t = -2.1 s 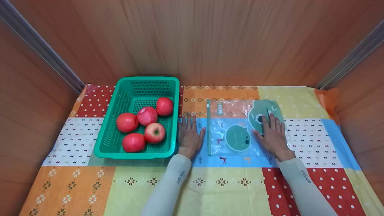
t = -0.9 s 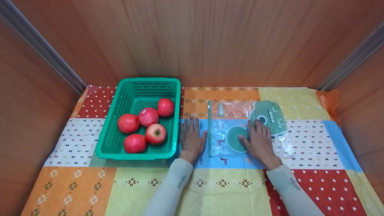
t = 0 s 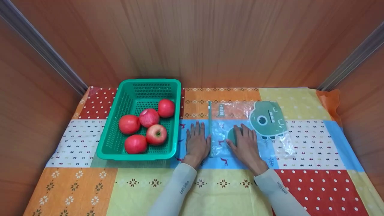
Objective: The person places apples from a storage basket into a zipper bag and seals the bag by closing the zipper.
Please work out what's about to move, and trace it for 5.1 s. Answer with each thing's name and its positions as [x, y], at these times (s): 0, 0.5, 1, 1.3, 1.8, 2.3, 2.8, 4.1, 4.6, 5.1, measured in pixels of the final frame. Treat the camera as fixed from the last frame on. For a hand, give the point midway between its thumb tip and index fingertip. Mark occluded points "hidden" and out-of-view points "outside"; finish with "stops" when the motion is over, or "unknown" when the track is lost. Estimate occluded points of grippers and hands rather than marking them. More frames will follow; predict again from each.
right hand: [228, 133] [220, 134] [215, 136] [213, 139] [211, 141] [211, 142] [212, 142] [220, 141] [221, 133] [224, 133]

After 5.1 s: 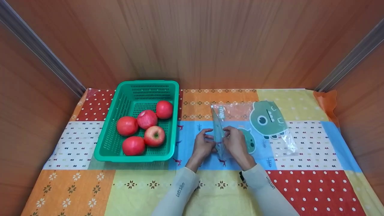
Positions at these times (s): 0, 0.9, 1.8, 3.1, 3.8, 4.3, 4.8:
right hand: [222, 134] [226, 132] [229, 129] [234, 130] [234, 130] [232, 130] [236, 125]

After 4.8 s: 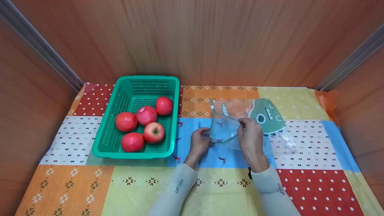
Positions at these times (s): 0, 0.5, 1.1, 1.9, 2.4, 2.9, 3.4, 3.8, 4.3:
left hand: [208, 135] [208, 134] [210, 133] [207, 128] [210, 126] [206, 122] [195, 118] [184, 116] [172, 117]

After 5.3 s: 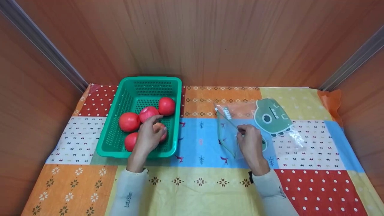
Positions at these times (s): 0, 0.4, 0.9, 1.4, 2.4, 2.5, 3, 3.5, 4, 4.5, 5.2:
red apple with yellowish top: [157, 133] [157, 133] [157, 133] [156, 133] [157, 132] [157, 132] [157, 133] [156, 133] [157, 131] [158, 126] [165, 123]
left hand: [161, 123] [157, 126] [156, 131] [154, 132] [155, 132] [155, 132] [154, 132] [154, 132] [153, 132] [155, 127] [161, 124]

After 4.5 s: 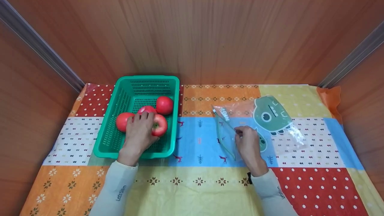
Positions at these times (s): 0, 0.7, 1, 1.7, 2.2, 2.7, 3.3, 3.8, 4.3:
red apple with yellowish top: [156, 125] [163, 122] [165, 121] [177, 126] [184, 130] [192, 135] [199, 139] [205, 139] [209, 139]
left hand: [153, 126] [159, 123] [162, 122] [174, 127] [182, 130] [190, 136] [197, 139] [203, 139] [207, 139]

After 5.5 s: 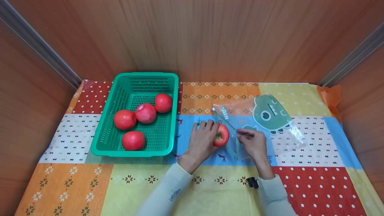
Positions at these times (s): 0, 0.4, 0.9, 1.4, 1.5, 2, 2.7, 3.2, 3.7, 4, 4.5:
red apple with yellowish top: [218, 136] [221, 136] [221, 137] [223, 137] [223, 138] [225, 137] [226, 136] stops
left hand: [217, 134] [220, 135] [221, 136] [222, 137] [222, 137] [222, 136] [223, 135] [226, 135] [225, 134] [224, 134] [218, 135]

